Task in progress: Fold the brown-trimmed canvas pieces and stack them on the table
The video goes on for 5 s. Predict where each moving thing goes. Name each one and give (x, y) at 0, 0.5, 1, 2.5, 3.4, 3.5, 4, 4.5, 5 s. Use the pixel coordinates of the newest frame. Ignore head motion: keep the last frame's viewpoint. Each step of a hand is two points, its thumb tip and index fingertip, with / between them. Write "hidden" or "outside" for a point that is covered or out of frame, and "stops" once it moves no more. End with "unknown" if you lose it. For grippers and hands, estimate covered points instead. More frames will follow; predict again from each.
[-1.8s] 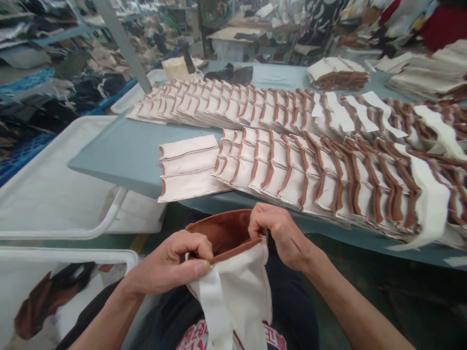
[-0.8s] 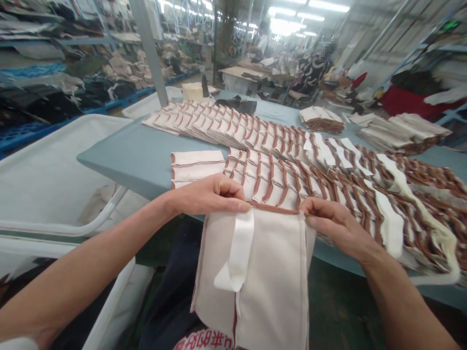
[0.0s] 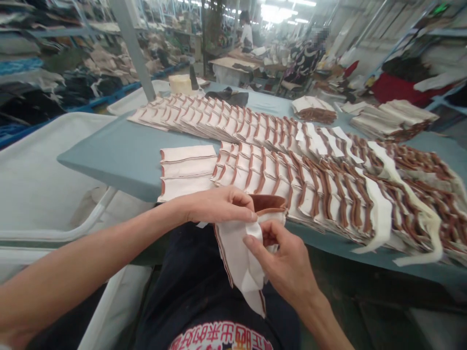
brown-trimmed cream canvas bag: (244, 251) (236, 262) (226, 268) (248, 261) (245, 260) (244, 263) (274, 287) (248, 266) (252, 260)
white fabric strip: (254, 258) (264, 281) (253, 261) (252, 215) (275, 245) (282, 244) (274, 255) (305, 247) (277, 225)
left hand: (258, 221)/(247, 226) (247, 244)/(243, 251) (234, 251)/(235, 249) (239, 255)/(233, 259) (230, 252)/(210, 266) (220, 244)/(213, 254) (266, 263)/(255, 263) (245, 242)/(236, 253) (254, 236)/(245, 245)
right hand: (253, 232)/(258, 241) (254, 249)/(252, 263) (248, 239)/(250, 257) (249, 218)/(250, 230) (279, 213)/(275, 226) (292, 212)/(280, 227) (281, 216)/(277, 232) (310, 212)/(306, 212) (255, 236)/(255, 237)

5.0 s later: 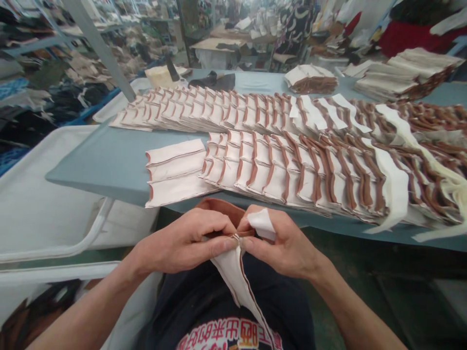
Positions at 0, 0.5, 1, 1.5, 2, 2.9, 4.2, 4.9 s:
brown-trimmed cream canvas bag: (235, 269) (231, 268) (225, 261) (223, 260) (229, 264) (235, 279) (229, 269) (226, 278)
white fabric strip: (263, 224) (257, 227) (246, 224) (246, 221) (263, 232) (257, 252) (246, 230) (249, 275)
left hand: (236, 241)/(227, 252) (232, 238)/(226, 251) (225, 236)/(222, 250) (222, 235)/(218, 254) (230, 246)/(229, 259) (223, 257)/(220, 269) (224, 247)/(231, 251) (224, 259)/(220, 270)
right hand: (239, 240)/(239, 241) (234, 244)/(256, 254) (235, 236)/(242, 245) (228, 237)/(241, 245) (238, 243)/(241, 250) (247, 256)/(247, 259) (234, 244)/(240, 252) (247, 266)/(237, 271)

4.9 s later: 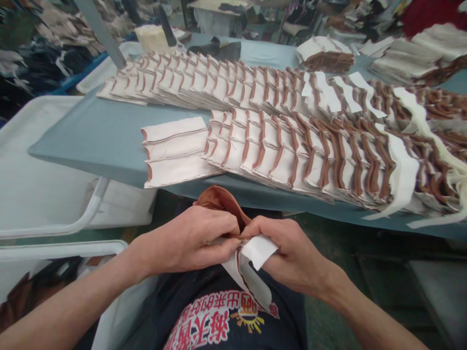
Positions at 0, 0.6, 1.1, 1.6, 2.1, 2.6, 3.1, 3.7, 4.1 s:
brown-trimmed cream canvas bag: (235, 258) (244, 266) (226, 265) (246, 264) (236, 259) (258, 235) (263, 231) (252, 250) (244, 249)
white fabric strip: (258, 255) (284, 241) (276, 215) (348, 193) (314, 199) (318, 183) (325, 194) (277, 214) (251, 222)
left hand: (233, 240)/(228, 250) (233, 234)/(218, 245) (203, 218)/(177, 231) (173, 179)/(151, 210) (170, 183)/(159, 204) (215, 219)/(208, 223) (226, 204)/(222, 222) (247, 211)/(239, 230) (240, 222)/(240, 237)
right hand: (255, 246)/(246, 251) (247, 243)/(254, 251) (262, 223)/(260, 222) (335, 240)/(319, 225) (289, 198)/(283, 203) (305, 177)/(298, 189) (308, 179)/(306, 189) (269, 211)/(258, 243) (239, 225)/(260, 253)

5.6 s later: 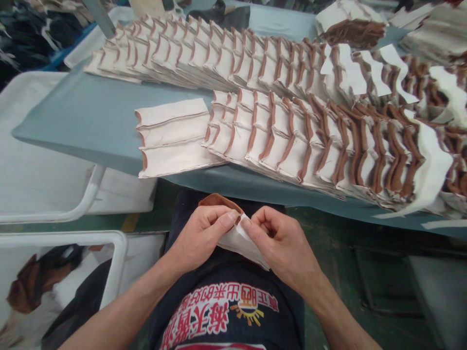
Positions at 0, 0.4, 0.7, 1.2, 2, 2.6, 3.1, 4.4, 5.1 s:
brown-trimmed cream canvas bag: (237, 240) (233, 243) (230, 244) (233, 244) (231, 243) (238, 254) (244, 282) (250, 271) (246, 268)
white fabric strip: (243, 225) (236, 231) (235, 232) (236, 231) (236, 235) (245, 258) (233, 280) (237, 262) (241, 260)
left hand: (244, 215)/(240, 235) (235, 218)/(231, 237) (236, 218)/(228, 238) (235, 229)/(237, 235) (229, 234)/(238, 233) (240, 236)/(239, 238) (230, 253)/(226, 257) (236, 239)/(231, 245) (240, 238)/(231, 244)
right hand: (242, 220)/(254, 238) (235, 224)/(248, 240) (236, 225)/(247, 239) (235, 226)/(246, 238) (233, 227)/(243, 238) (231, 234)/(243, 243) (238, 246)/(236, 238) (252, 229)/(247, 235) (241, 246)/(246, 243)

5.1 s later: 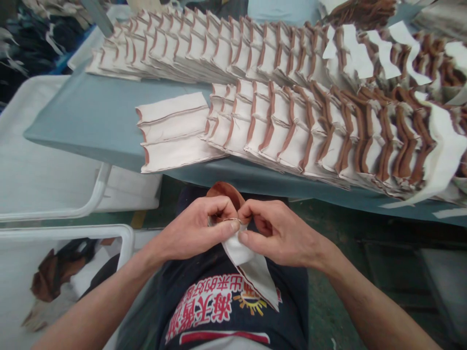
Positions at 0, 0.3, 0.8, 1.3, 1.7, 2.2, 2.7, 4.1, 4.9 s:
brown-trimmed cream canvas bag: (244, 255) (249, 247) (249, 254) (253, 253) (257, 254) (260, 256) (254, 253) (246, 258) (248, 246)
white fabric strip: (239, 247) (261, 245) (257, 250) (262, 251) (260, 249) (263, 248) (257, 244) (254, 241) (253, 226)
left hand: (238, 226)/(230, 232) (237, 236)/(238, 239) (238, 233)/(237, 239) (241, 234)/(246, 240) (237, 230)/(239, 241) (243, 234)/(245, 244) (240, 231)/(239, 236) (228, 216)/(244, 219) (232, 215)/(245, 210)
right hand: (240, 234)/(245, 232) (249, 234)/(258, 234) (247, 239)/(253, 243) (244, 244)/(257, 243) (245, 244)/(255, 241) (253, 242)/(257, 244) (253, 234)/(259, 238) (256, 222)/(260, 229) (238, 194)/(248, 220)

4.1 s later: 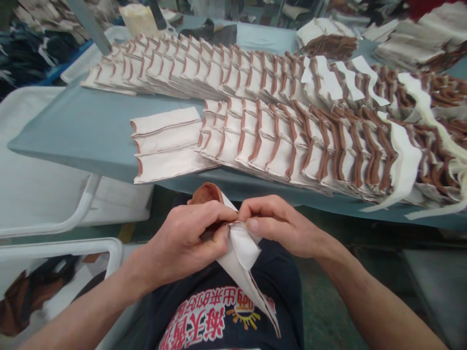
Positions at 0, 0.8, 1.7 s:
brown-trimmed cream canvas bag: (237, 262) (239, 251) (239, 260)
white fabric strip: (244, 246) (244, 232) (234, 270)
left hand: (220, 223)/(235, 225) (224, 222)/(237, 218) (237, 250)/(218, 254)
right hand: (246, 228)/(250, 235) (230, 202)/(240, 226) (244, 242)/(240, 253)

